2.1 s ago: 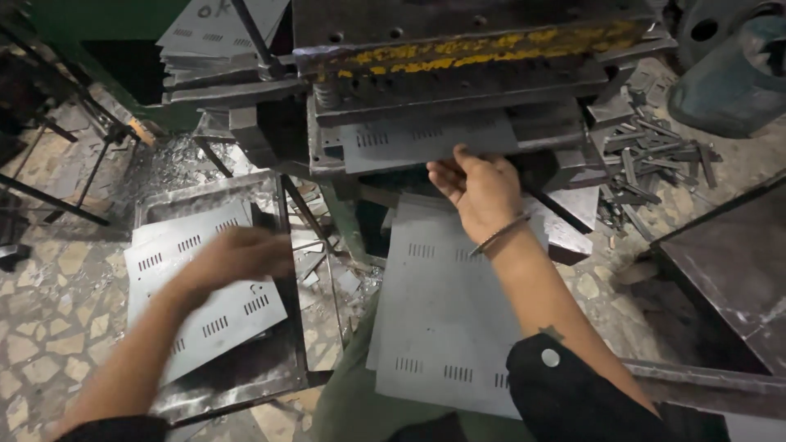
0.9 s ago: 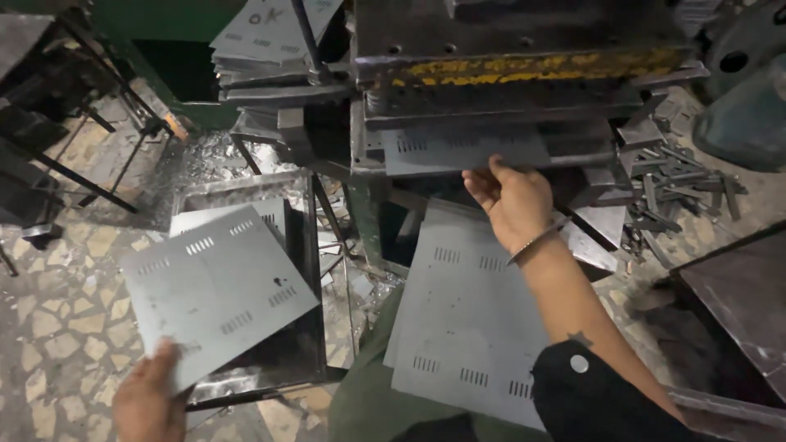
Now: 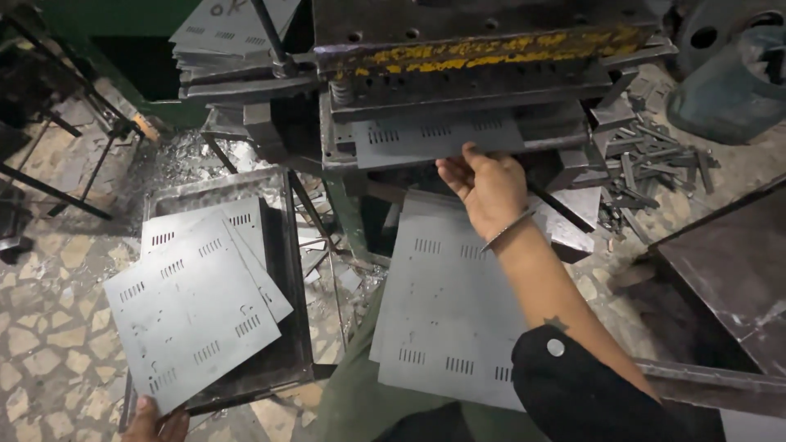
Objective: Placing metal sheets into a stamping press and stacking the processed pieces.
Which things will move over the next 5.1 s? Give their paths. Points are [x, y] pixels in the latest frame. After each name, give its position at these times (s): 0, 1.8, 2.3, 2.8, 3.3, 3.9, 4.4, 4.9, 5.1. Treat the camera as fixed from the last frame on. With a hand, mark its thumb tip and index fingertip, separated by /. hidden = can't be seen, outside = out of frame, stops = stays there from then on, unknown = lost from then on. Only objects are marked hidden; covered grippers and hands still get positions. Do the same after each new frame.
slotted grey metal sheet: [437, 136] [450, 304] [450, 304] [450, 304] [450, 304] [450, 304] [450, 304] hidden hidden
slotted grey metal sheet: [190, 309] [247, 304] [459, 183] [460, 124] [430, 130] [434, 139] [440, 152] [446, 296] [446, 296]
slotted grey metal sheet: [260, 280] [260, 280] [260, 280] [260, 280] [260, 280] [195, 329] [252, 315] [303, 302] [442, 240]
left hand: [142, 400]/[151, 389] [192, 393]/[205, 377] [392, 217]/[397, 221] [390, 154]/[397, 156] [349, 165]/[356, 166] [157, 379]/[113, 408] unknown
right hand: [470, 148]/[465, 155] [464, 414]/[446, 427] [505, 249]/[491, 252] [489, 138]/[489, 144] [463, 144]/[467, 150] [463, 146]/[460, 153] [450, 221]/[444, 215] [463, 405]/[451, 384] [485, 353]/[478, 330]

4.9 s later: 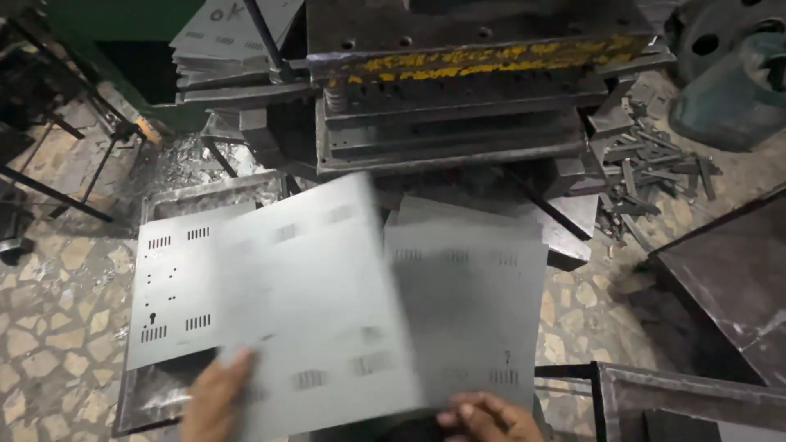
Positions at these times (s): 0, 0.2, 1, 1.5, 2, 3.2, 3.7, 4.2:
slotted grey metal sheet: [307, 307] [445, 248] [444, 134] [430, 136] [422, 134] [433, 146] [460, 186] [455, 302]
slotted grey metal sheet: [182, 280] [182, 280] [182, 280] [182, 280] [208, 278] [184, 288] [248, 296] [310, 305]
slotted grey metal sheet: hidden hidden hidden hidden hidden [241, 257] [201, 256] [201, 256]
left hand: [243, 369]/[250, 374] [367, 273]/[375, 272] [371, 166]/[385, 172] [138, 245]/[142, 250] [200, 348]/[157, 384] [168, 385]/[178, 387] unknown
right hand: [462, 415]/[451, 393] [484, 362]/[478, 340] [473, 153]/[473, 162] [465, 156]/[461, 159] [465, 155]/[460, 158] [467, 157]/[462, 161] [487, 281]/[467, 284] [459, 433]/[456, 398]

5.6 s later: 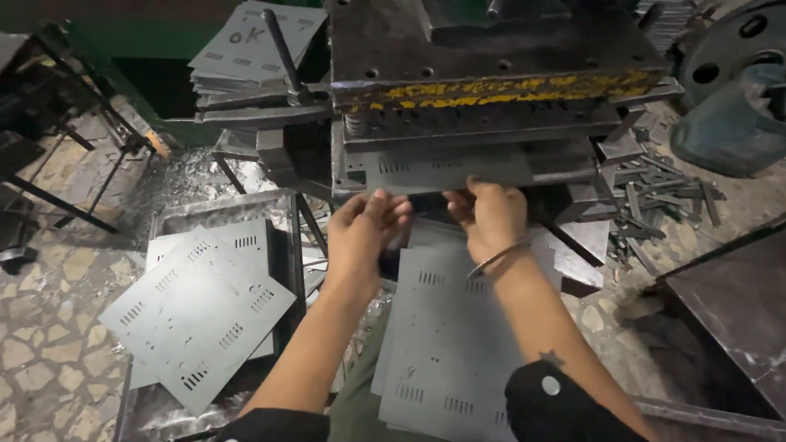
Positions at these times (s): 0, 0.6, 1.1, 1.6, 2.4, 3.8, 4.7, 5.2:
slotted grey metal sheet: [447, 168] [440, 174] [455, 197] [468, 340] [468, 340] [468, 340] hidden hidden
slotted grey metal sheet: [196, 314] [191, 302] hidden hidden [493, 163] [444, 169] [462, 343] [462, 343]
slotted grey metal sheet: hidden hidden [205, 300] [205, 300] [205, 300] [216, 312] [142, 325] [446, 254]
left hand: [373, 190]/[384, 196] [235, 336]/[199, 322] unknown
right hand: [474, 176]/[475, 182] [464, 180]/[457, 184] [478, 258]/[468, 252] outside/[455, 410] [511, 173]/[508, 175] [465, 178]/[459, 184] [480, 437]/outside [481, 386]/[476, 331]

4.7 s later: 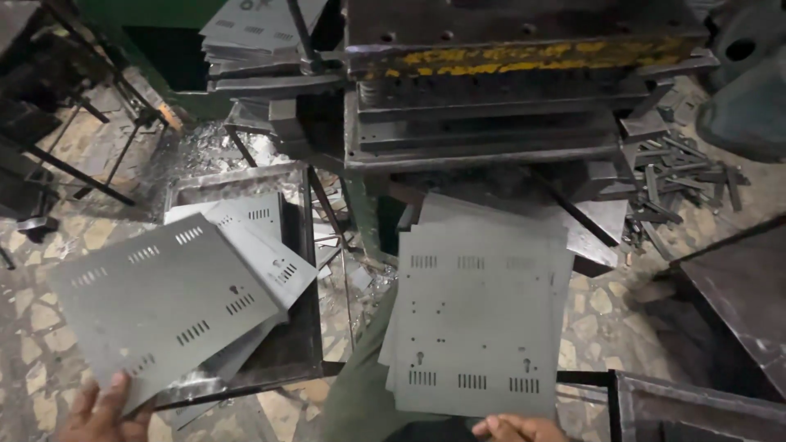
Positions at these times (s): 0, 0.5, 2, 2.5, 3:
slotted grey metal sheet: [166, 301] [465, 239] [465, 150] [473, 155] [475, 325]
slotted grey metal sheet: [270, 260] [270, 260] [225, 285] [265, 288] [306, 291]
left hand: [118, 383]/[118, 374] [386, 308]/[383, 279] [283, 259]/[263, 249] unknown
right hand: [494, 421]/[479, 432] [497, 373]/[493, 318] [486, 158]/[483, 165] [499, 173]/[493, 176] [484, 424]/[468, 436]

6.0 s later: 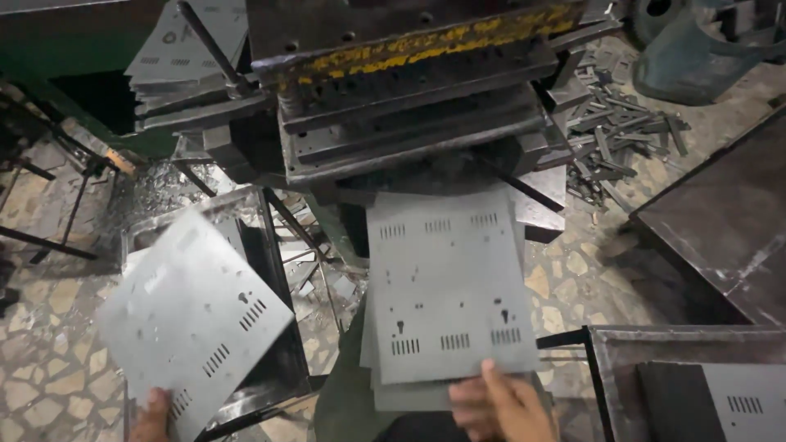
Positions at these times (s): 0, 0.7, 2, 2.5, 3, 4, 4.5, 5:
slotted grey metal sheet: [448, 282] [432, 315] [432, 315] [432, 315] [432, 315] hidden hidden hidden
slotted grey metal sheet: hidden [413, 138] [386, 142] [387, 150] [388, 153] [433, 307] stops
slotted grey metal sheet: hidden [184, 320] [191, 308] [209, 315] [181, 328] [295, 289] [379, 260] [417, 129]
right hand: [486, 368]/[469, 382] [444, 155]/[447, 165] [411, 147]/[407, 151] [411, 146]/[409, 150] [424, 178]/[421, 186] [465, 402]/[451, 411] [417, 384]/[398, 368] [426, 138]/[431, 145]

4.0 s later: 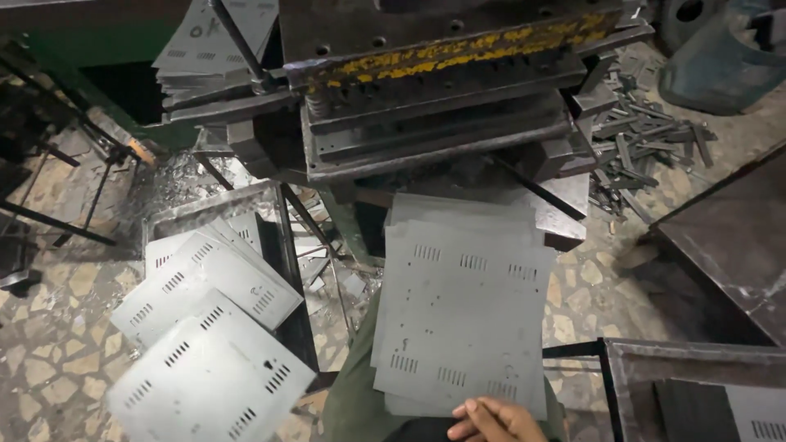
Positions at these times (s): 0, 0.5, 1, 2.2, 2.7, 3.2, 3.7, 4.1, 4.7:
slotted grey metal sheet: [314, 278] [401, 258] [451, 129] [420, 139] [426, 145] [441, 267] [460, 330] stops
slotted grey metal sheet: [196, 280] [196, 280] [196, 280] hidden hidden [267, 308] [448, 176] [456, 123] [418, 135]
right hand: [474, 409]/[459, 416] [433, 386]/[412, 367] [462, 140]/[466, 148] [439, 146]/[443, 153] [439, 146]/[447, 152] [457, 354]/[442, 369] [496, 240]/[481, 236] [483, 138]/[488, 143] [450, 147]/[453, 153]

